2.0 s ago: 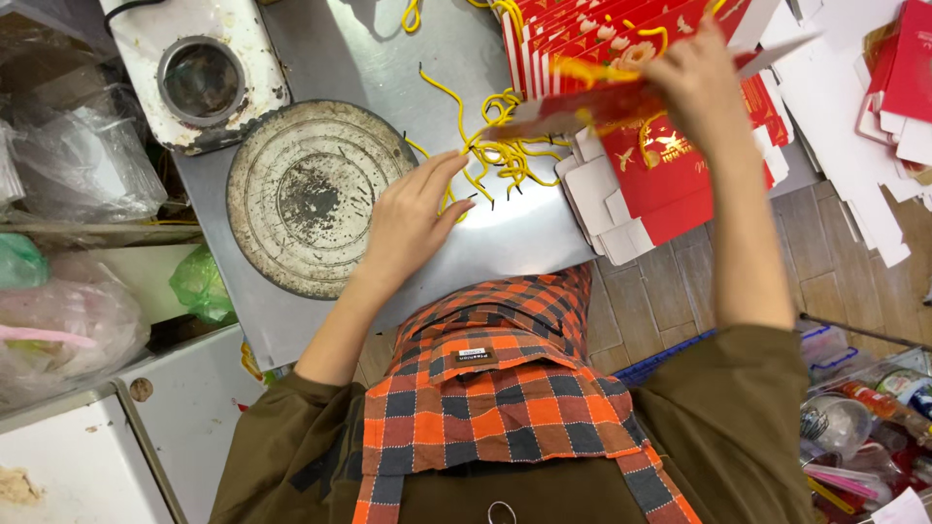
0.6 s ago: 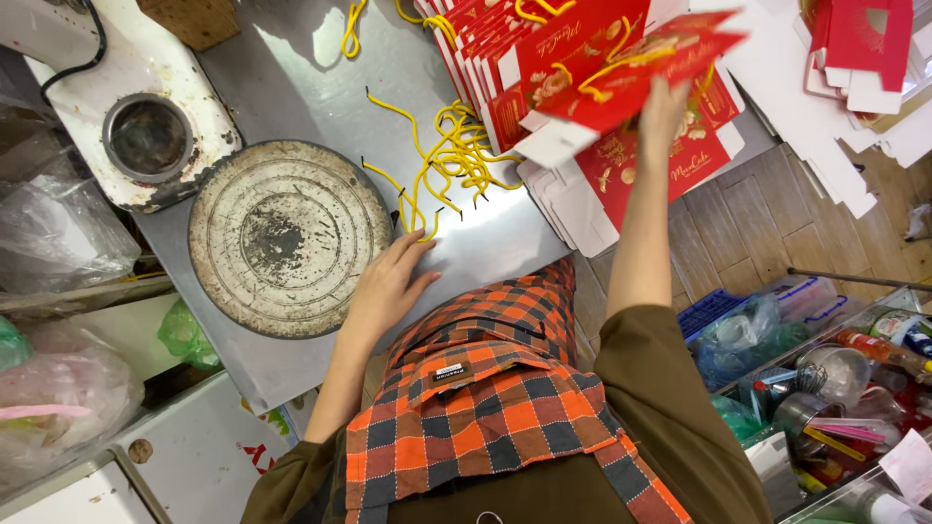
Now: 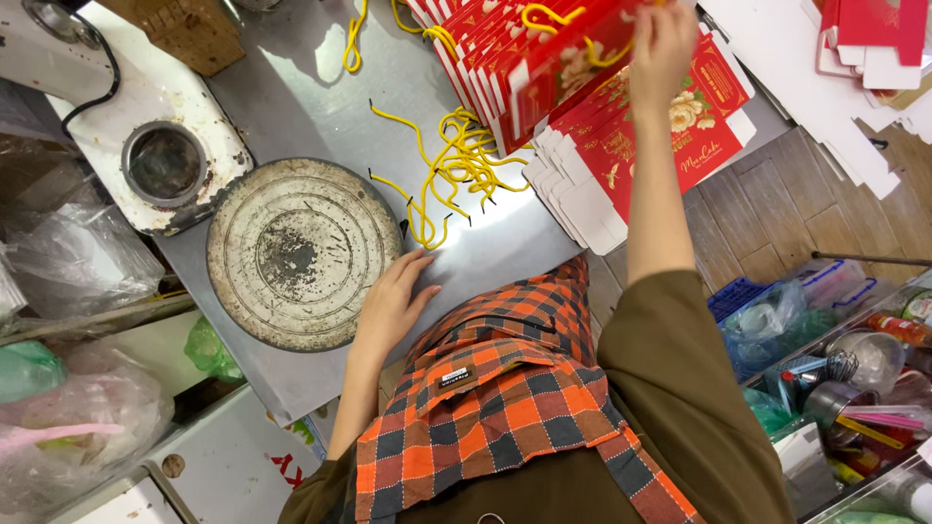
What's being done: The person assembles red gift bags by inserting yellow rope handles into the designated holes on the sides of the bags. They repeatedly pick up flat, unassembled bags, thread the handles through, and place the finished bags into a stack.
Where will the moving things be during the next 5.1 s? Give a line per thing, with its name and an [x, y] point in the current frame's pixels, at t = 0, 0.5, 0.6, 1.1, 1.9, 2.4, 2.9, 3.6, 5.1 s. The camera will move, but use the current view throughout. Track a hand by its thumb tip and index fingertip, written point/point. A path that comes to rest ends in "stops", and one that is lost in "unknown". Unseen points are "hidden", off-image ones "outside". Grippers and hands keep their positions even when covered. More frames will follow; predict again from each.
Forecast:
red gift bag with yellow handles: [590, 55] [565, 87] stops
red floral mooncake gift bag: hidden [675, 179] [687, 176] [756, 145] [630, 115] [419, 213] [378, 224] [413, 144] [315, 212]
red floral mooncake gift bag: hidden hidden hidden hidden [691, 184] [617, 155] stops
left hand: [438, 288]/[428, 258] [453, 292]/[450, 260] [451, 292]/[447, 260] [444, 284]/[439, 254] [449, 268]/[445, 236] [380, 265]/[397, 183] [331, 287]/[357, 172] [419, 238]/[322, 152] [279, 273]/[288, 242]
right hand: [642, 16]/[645, 15] [659, 182]/[688, 189] [684, 174]/[706, 176] [798, 166]/[809, 169] [672, 163]/[668, 160] [476, 190]/[464, 175] [450, 270]/[430, 142] [437, 178]/[441, 119] [435, 177]/[432, 171]

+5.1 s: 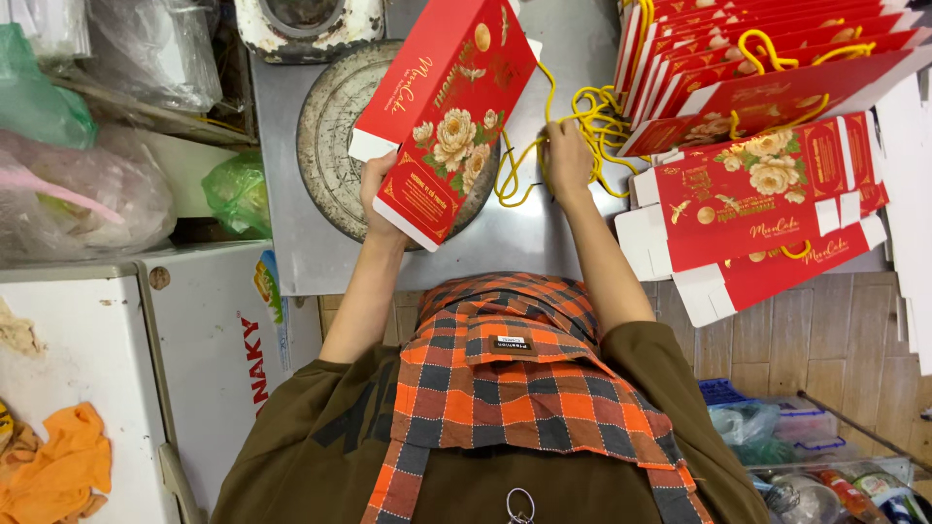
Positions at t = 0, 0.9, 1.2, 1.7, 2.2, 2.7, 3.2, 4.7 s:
red floral mooncake gift bag: [449, 114] [494, 98] [501, 88] [494, 105] [487, 114] [477, 115] [421, 139] [408, 167]
yellow rope handle: [542, 146] [515, 176] [511, 182] [504, 186] [523, 185] [516, 187] [490, 150] [369, 163]
left hand: [388, 155]/[408, 130] [423, 204]/[447, 156] [467, 189]/[459, 161] [480, 186]/[466, 160] [473, 180]/[474, 160] [446, 174]/[450, 154] [355, 165]/[373, 158] [438, 124]/[437, 112]
right hand: [546, 141]/[545, 134] [504, 145]/[519, 137] [498, 156]/[526, 155] [504, 166]/[519, 164] [529, 167]/[538, 176] [520, 175]/[529, 182] [609, 157]/[602, 144] [473, 111]/[461, 108]

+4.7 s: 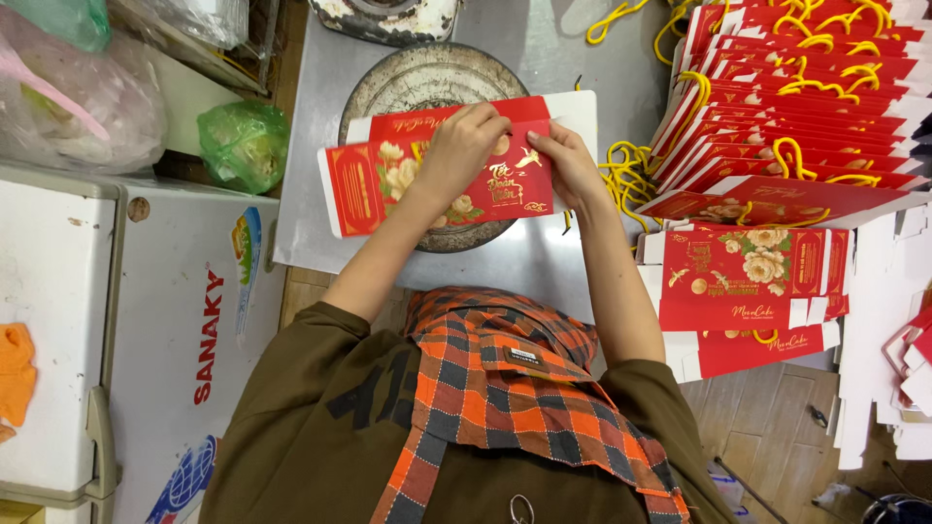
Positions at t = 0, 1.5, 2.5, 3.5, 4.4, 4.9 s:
red floral mooncake gift bag: [454, 166] [467, 196] [467, 208] [450, 110] [529, 188] [557, 187]
yellow rope handle: [421, 151] [434, 180] [501, 192] hidden hidden hidden
yellow rope handle: hidden hidden [619, 209] [617, 191] [648, 174] [689, 144]
left hand: [500, 135]/[503, 124] [519, 174]/[517, 169] [478, 278]/[522, 188] [402, 93]/[406, 77] [417, 103]/[424, 143] [467, 183]/[486, 187]
right hand: [532, 133]/[521, 126] [531, 182]/[526, 174] [623, 230]/[630, 208] [622, 196]/[627, 196] [651, 202]/[659, 180] [679, 165]/[692, 147]

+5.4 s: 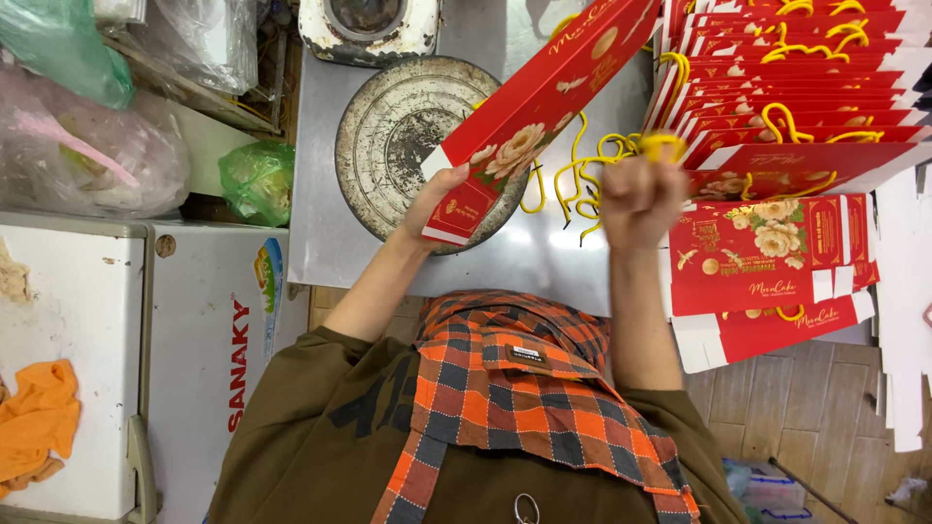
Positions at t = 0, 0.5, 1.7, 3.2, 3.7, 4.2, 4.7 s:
red floral mooncake gift bag: [532, 116] [554, 113] [565, 131] [545, 135] [549, 152] [461, 150] [450, 150]
yellow rope handle: [562, 29] [504, 110] [515, 94] [519, 86] [498, 119] hidden hidden
yellow rope handle: [658, 147] [585, 153] [606, 178] [578, 201] [573, 216] [494, 128] [479, 119]
left hand: [464, 165]/[502, 153] [497, 194]/[522, 159] [494, 218]/[501, 202] [533, 217]/[529, 190] [441, 187]/[486, 163] [334, 132]/[341, 129] [521, 208]/[521, 205]
right hand: [666, 160]/[662, 159] [551, 167]/[556, 157] [540, 200]/[590, 196] [558, 197]/[577, 205] [576, 202]/[587, 201] [601, 209]/[607, 195] [547, 108]/[534, 128]

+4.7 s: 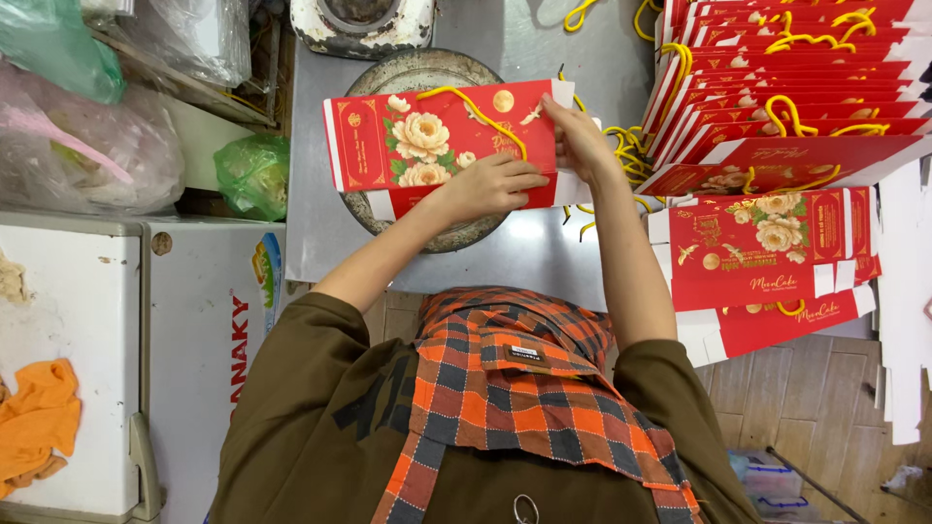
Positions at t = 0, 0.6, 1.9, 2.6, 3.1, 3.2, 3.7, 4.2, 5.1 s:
red floral mooncake gift bag: [449, 146] [455, 183] [467, 229] [459, 222] [455, 139] [456, 141] [822, 116] [769, 131] [785, 149]
red floral mooncake gift bag: [750, 249] [750, 249] [750, 249] [750, 249] [750, 249] [750, 249] [750, 249] [757, 229] [883, 240]
yellow rope handle: [478, 114] [420, 133] [435, 181] [424, 175] [447, 57] [439, 61] [862, 102] [813, 74] [808, 106]
left hand: [521, 204]/[521, 201] [504, 135]/[507, 122] [518, 187]/[513, 182] [514, 152]/[517, 153] [488, 176]/[464, 72] [472, 164]/[443, 67] [773, 135]/[793, 119] [796, 115]/[834, 89] [682, 61]/[682, 60]
right hand: [547, 101]/[534, 122] [537, 145]/[528, 146] [545, 194]/[533, 195] [567, 194]/[544, 196] [578, 217]/[578, 201] [557, 229]/[551, 210] [700, 258]/[697, 251] [703, 291]/[726, 295] [856, 310]/[860, 310]

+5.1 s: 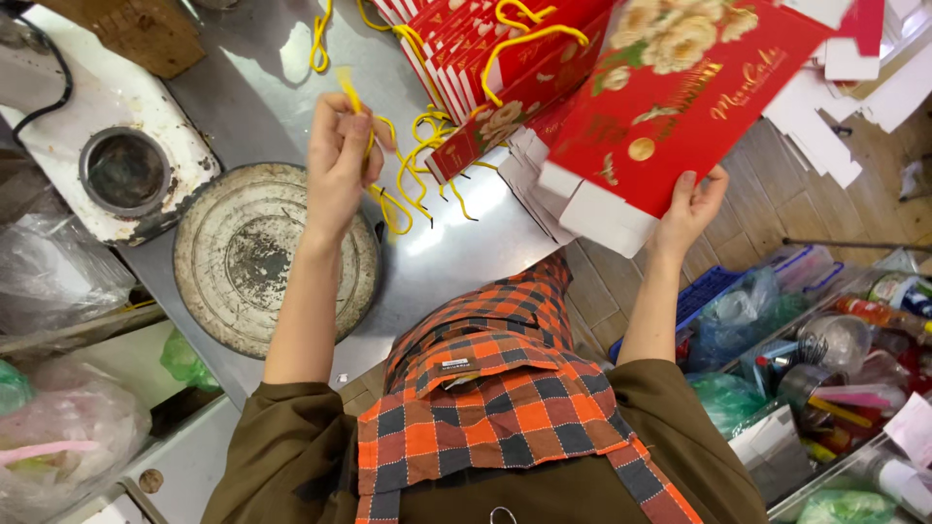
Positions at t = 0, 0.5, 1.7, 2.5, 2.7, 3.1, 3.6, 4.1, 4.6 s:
red floral mooncake gift bag: [673, 99] [356, 249] [354, 283] [339, 221] [326, 188] [339, 154] [347, 150] [290, 238] [312, 261]
yellow rope handle: [371, 153] [321, 216] [376, 314] [360, 249] [345, 227] [343, 241] [354, 225] [361, 193] [311, 262]
left hand: [365, 113]/[368, 111] [292, 220]/[309, 220] [292, 271]/[282, 274] [258, 302]/[313, 260] [262, 289]/[317, 241] [324, 248]/[316, 222] [333, 238]/[330, 216] [159, 318]/[228, 259] [303, 280]/[264, 245]
right hand: [690, 172]/[696, 168] [430, 217]/[420, 204] [345, 269]/[343, 263] [353, 252]/[344, 250] [335, 229]/[328, 224] [328, 234]/[325, 210] [369, 214]/[372, 188] [434, 144]/[429, 140] [346, 229]/[328, 198]

